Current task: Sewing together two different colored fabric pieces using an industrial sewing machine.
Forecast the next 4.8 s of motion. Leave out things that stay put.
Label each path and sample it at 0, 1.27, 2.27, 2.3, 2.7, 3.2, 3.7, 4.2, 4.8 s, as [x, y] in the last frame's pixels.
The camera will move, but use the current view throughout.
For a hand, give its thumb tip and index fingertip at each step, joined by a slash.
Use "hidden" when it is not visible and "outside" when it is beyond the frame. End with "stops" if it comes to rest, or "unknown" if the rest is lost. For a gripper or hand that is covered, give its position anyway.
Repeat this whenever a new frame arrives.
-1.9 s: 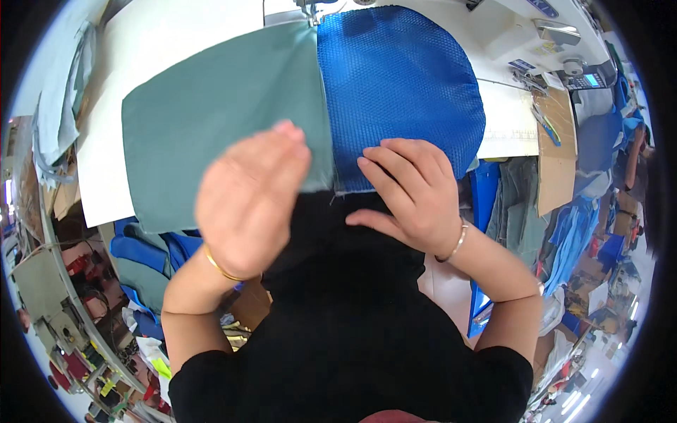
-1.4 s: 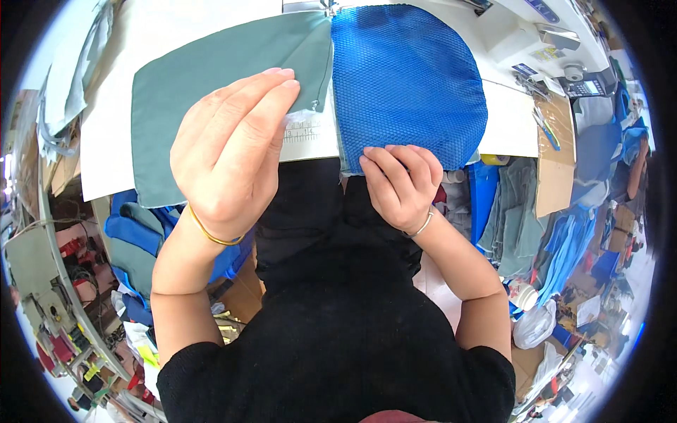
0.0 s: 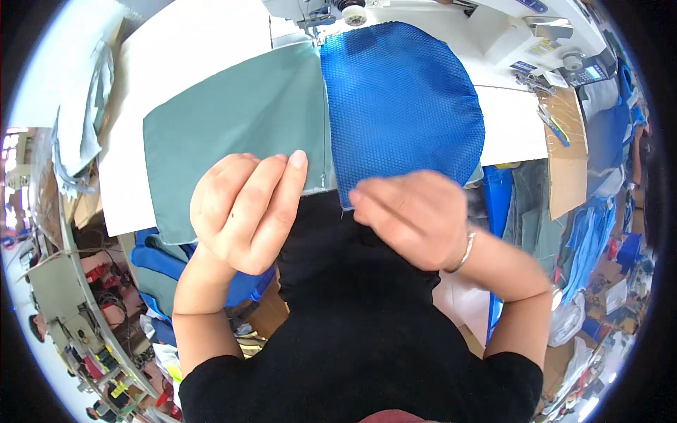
large gray-green fabric panel: [241, 132] [244, 98] [260, 105] [261, 106] [232, 83] [263, 123] [248, 153] [253, 151] [249, 148]
rounded blue mesh panel with backing: [402, 106] [400, 139] [400, 139] [400, 139] [404, 113] [397, 118] [407, 116] [408, 121] [405, 123]
left hand: [283, 183]/[298, 157] [255, 154]/[259, 142] [274, 167]/[285, 153] [273, 167]/[285, 153] [150, 71]/[150, 73] [308, 185]/[313, 179] [323, 194]/[328, 192] [334, 209]/[339, 197] [330, 208]/[340, 200]
right hand: [369, 212]/[361, 193] [324, 91]/[295, 72] [320, 97]/[308, 87] [321, 110]/[305, 97] [352, 219]/[354, 203] [365, 205]/[362, 201] [371, 211]/[367, 201] [369, 213]/[361, 200] [362, 214]/[359, 201]

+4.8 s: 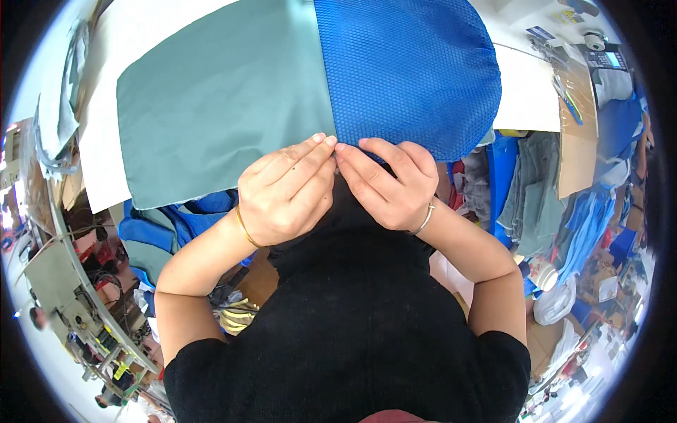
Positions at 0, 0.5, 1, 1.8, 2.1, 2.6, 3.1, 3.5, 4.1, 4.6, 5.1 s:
large gray-green fabric panel: [224, 100] [215, 94] [215, 91] [210, 50] [208, 37] [210, 29] [216, 26] [210, 29] [204, 17] [200, 12] [201, 11]
rounded blue mesh panel with backing: [407, 74] [411, 64] [413, 64] [407, 36] [406, 24] [402, 16] [398, 12] [402, 19] [415, 5] outside [406, 3]
left hand: [319, 167]/[330, 157] [319, 106]/[329, 56] [325, 119]/[324, 69] [309, 63]/[318, 20] [305, 41]/[315, 4] [312, 68]/[315, 53] [305, 64]/[316, 48] [311, 75]/[322, 55] [303, 48]/[315, 27] [301, 30]/[305, 17] [301, 34]/[308, 21]
right hand: [356, 173]/[352, 159] [354, 184]/[350, 165] [358, 185]/[351, 170] [354, 123]/[339, 105] [351, 98]/[336, 81] [351, 76]/[343, 63] [362, 82]/[346, 62] [363, 83]/[346, 62] [344, 45]/[334, 35] [342, 35]/[333, 20] [345, 38]/[339, 26]

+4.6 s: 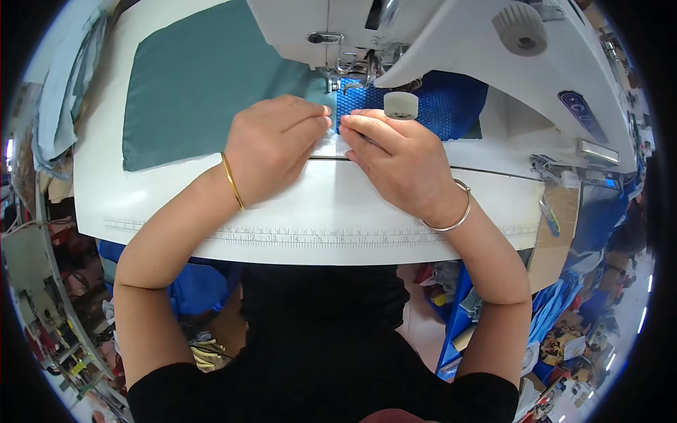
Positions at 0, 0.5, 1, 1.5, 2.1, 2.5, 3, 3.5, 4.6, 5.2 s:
large gray-green fabric panel: [217, 82] [221, 79] [213, 72] [208, 60] [179, 36] [174, 86] [199, 225] [215, 186] [142, 95] [161, 144]
rounded blue mesh panel with backing: [426, 104] [426, 107] [437, 106] [444, 91] [394, 52] [262, 83] [89, 195] [94, 224] [81, 189] [82, 225]
small gray-green fabric piece: hidden hidden hidden hidden hidden [514, 304] hidden hidden [551, 313] [400, 176]
left hand: [315, 134]/[324, 122] [315, 139]/[326, 129] [315, 137]/[328, 119] [320, 129]/[326, 105] [231, 46]/[239, 35] [165, 116]/[169, 87] [182, 178]/[173, 144] [198, 143]/[170, 110] [134, 103]/[131, 83] [175, 170]/[163, 126]
right hand: [355, 149]/[350, 132] [357, 151]/[354, 138] [359, 143]/[349, 124] [355, 131]/[362, 117] [420, 282]/[429, 274] [505, 309]/[508, 308] [531, 279]/[532, 275] [531, 272]/[538, 263] [583, 330]/[577, 325] [390, 226]/[384, 210]

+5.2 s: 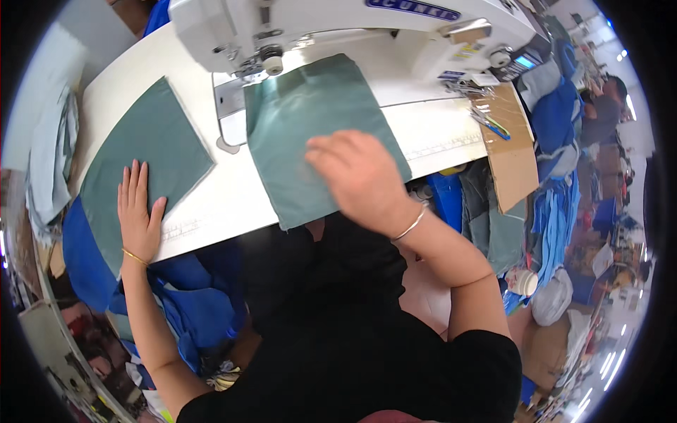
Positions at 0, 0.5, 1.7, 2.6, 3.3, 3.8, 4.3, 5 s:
large gray-green fabric panel: [143, 169] [97, 175] stops
small gray-green fabric piece: [323, 132] [364, 138] [349, 139] [329, 153] [306, 111] [263, 124] [260, 163] [273, 197]
rounded blue mesh piece: hidden hidden hidden [125, 300] [338, 192] [350, 182] [346, 172] [338, 176]
left hand: [158, 197]/[142, 164] [91, 267]/[83, 255] [158, 319]/[152, 324] [80, 349]/[71, 328] [261, 224]/[257, 223] [297, 208]/[294, 214] [316, 241]/[320, 248] [308, 246]/[310, 263]
right hand: [329, 173]/[317, 160] [367, 143]/[387, 132] [348, 148]/[345, 118] [280, 211]/[270, 160] [393, 120]/[393, 128] [309, 126]/[315, 108] [314, 114]/[319, 97] [297, 112]/[311, 108]

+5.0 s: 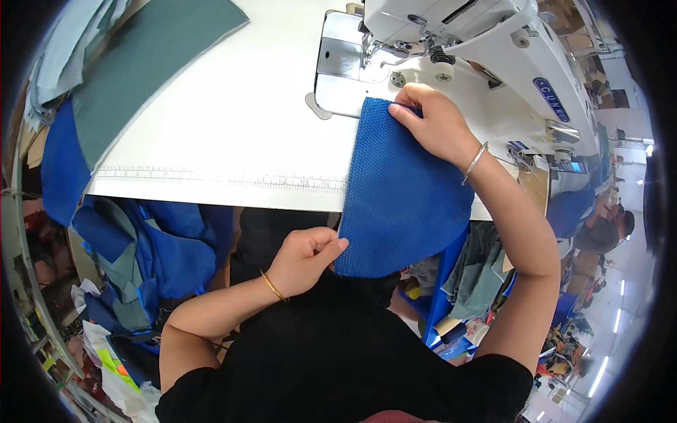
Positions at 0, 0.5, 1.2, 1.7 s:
small gray-green fabric piece: [348, 185] [351, 185] [345, 216] [347, 202]
left hand: [346, 242]/[338, 259] [347, 250]/[336, 266] [346, 273]/[345, 274] [344, 263]/[346, 269]
right hand: [390, 108]/[400, 110] [390, 115]/[399, 119] [387, 110]/[397, 110] [380, 95]/[390, 97]

